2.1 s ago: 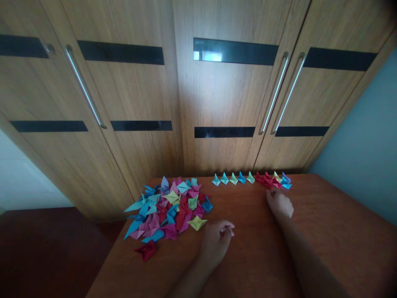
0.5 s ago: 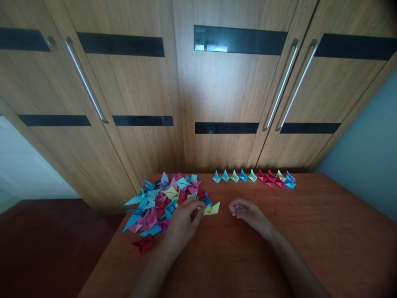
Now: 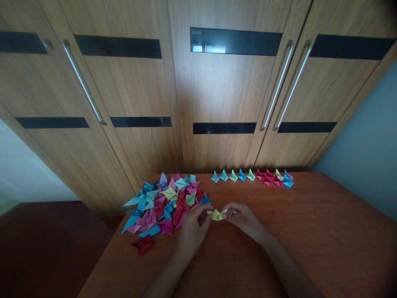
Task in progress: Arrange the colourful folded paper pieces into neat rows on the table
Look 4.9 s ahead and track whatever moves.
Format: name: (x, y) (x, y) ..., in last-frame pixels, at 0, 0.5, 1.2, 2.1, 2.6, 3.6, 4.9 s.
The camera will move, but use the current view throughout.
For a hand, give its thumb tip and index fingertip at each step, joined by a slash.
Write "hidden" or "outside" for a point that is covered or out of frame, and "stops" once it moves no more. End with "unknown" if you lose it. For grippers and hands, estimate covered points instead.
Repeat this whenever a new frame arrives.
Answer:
yellow folded paper piece: (217, 215) (236, 196) (261, 186) (258, 181) stops
pink folded paper piece: (197, 208) (197, 208) (197, 208) (197, 208) (197, 208) (207, 201) (216, 211)
left hand: (211, 215)/(214, 212) (215, 216)/(218, 212) (222, 231)/(229, 229) (222, 230)/(229, 228) (215, 224)/(222, 222) (199, 208)/(203, 204) (210, 213)/(211, 210)
right hand: (223, 215)/(222, 217) (244, 199)/(243, 200) (263, 190)/(266, 191) (260, 185)/(264, 186) (250, 197)/(252, 200) (245, 195)/(245, 197) (221, 211)/(221, 212)

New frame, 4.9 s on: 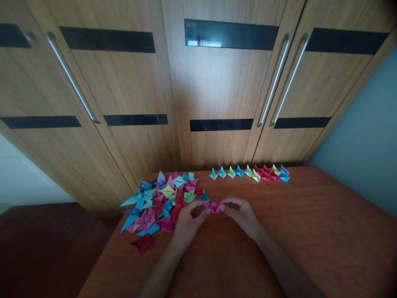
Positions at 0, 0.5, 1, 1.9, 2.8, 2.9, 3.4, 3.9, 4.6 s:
pink folded paper piece: (215, 208) (214, 210) (250, 188) (246, 178) stops
blue folded paper piece: (205, 197) (205, 197) (205, 197) (205, 197) (205, 197) (205, 197) (204, 200) (211, 208) (216, 209)
left hand: (209, 210)/(210, 207) (208, 208)/(211, 210) (218, 222)/(224, 219) (222, 228)/(228, 225) (219, 224)/(226, 222) (214, 219)/(220, 217) (204, 209)/(206, 207) (201, 212)/(209, 206) (211, 210)/(211, 205)
right hand: (220, 207)/(220, 209) (221, 210)/(220, 213) (253, 191)/(254, 191) (248, 182)/(251, 184) (236, 198)/(238, 200) (233, 201)/(234, 204) (232, 201)/(234, 205) (222, 209)/(219, 204) (221, 208)/(220, 211)

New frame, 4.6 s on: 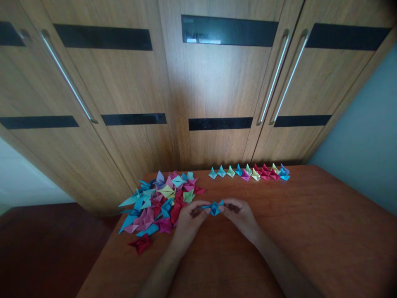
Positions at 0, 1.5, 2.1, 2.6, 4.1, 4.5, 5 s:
blue folded paper piece: (215, 209) (237, 177) stops
pink folded paper piece: (164, 224) (164, 224) (164, 224) (164, 224) (164, 224) (172, 235) (182, 225)
left hand: (210, 210)/(210, 205) (213, 216)/(218, 217) (214, 216)/(219, 218) (210, 216)/(215, 214) (159, 233)/(169, 222) (169, 241)/(173, 229) (174, 236)/(180, 225)
right hand: (220, 208)/(219, 211) (240, 183)/(242, 183) (240, 183)/(242, 185) (237, 199)/(237, 202) (237, 199)/(236, 201) (237, 199)/(236, 201) (227, 204)/(225, 206)

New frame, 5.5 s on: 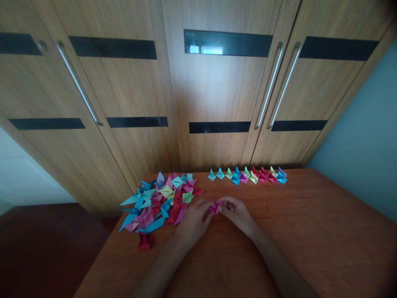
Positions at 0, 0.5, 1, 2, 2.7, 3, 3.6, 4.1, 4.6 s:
pink folded paper piece: (215, 209) (212, 211) (227, 191) (226, 181) stops
dark red folded paper piece: (146, 241) (146, 241) (146, 241) (146, 241) (146, 241) (154, 244) (169, 249) (179, 248) (208, 210)
left hand: (209, 215)/(217, 207) (208, 210)/(207, 211) (204, 212)/(206, 205) (204, 216)/(209, 208) (204, 221)/(210, 214) (163, 241)/(166, 231) (162, 257)/(170, 243) (169, 252)/(175, 248) (200, 210)/(203, 209)
right hand: (218, 208)/(217, 206) (216, 212)/(217, 213) (228, 193)/(231, 198) (227, 184)/(231, 186) (221, 206)/(224, 210) (221, 205)/(223, 210) (222, 205)/(224, 211) (221, 207)/(223, 212) (216, 207)/(214, 207)

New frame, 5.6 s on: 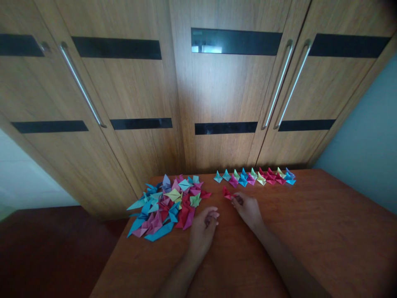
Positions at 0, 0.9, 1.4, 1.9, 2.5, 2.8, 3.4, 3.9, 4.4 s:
dark red folded paper piece: (228, 195) (224, 183) stops
red folded paper piece: (182, 218) (182, 218) (182, 218) (185, 216) (205, 215) (222, 218) (224, 212) (224, 189) (225, 187)
left hand: (213, 216)/(217, 209) (216, 220)/(222, 217) (211, 217)/(216, 213) (182, 224)/(183, 214) (202, 222)/(205, 213) (217, 226)/(220, 218) (217, 215)/(218, 214) (224, 192)/(223, 194) (227, 193)/(225, 192)
right hand: (232, 197)/(232, 200) (225, 187)/(228, 188) (229, 201)/(231, 204) (233, 207)/(235, 211) (225, 212)/(222, 215) (224, 216)/(223, 219) (232, 206)/(229, 209) (242, 203)/(237, 203) (241, 203)/(236, 204)

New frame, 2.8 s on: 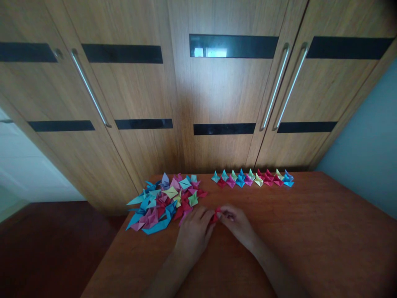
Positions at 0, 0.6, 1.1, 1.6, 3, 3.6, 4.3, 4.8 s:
red folded paper piece: (216, 216) (218, 210) (220, 188) stops
light green folded paper piece: (193, 199) (193, 199) (193, 199) (193, 199) (196, 200) (215, 214) (226, 205) (231, 193)
left hand: (210, 223)/(214, 216) (211, 213)/(212, 212) (220, 192)/(219, 194) (223, 192)/(221, 191) (192, 203)/(191, 204) (206, 214)/(209, 214) (220, 209)/(223, 208) (233, 200)/(232, 200)
right hand: (217, 214)/(217, 217) (226, 205)/(223, 208) (237, 202)/(233, 203) (236, 203)/(232, 203) (236, 205)/(231, 206) (221, 214)/(219, 210) (238, 198)/(235, 201) (245, 196)/(241, 196)

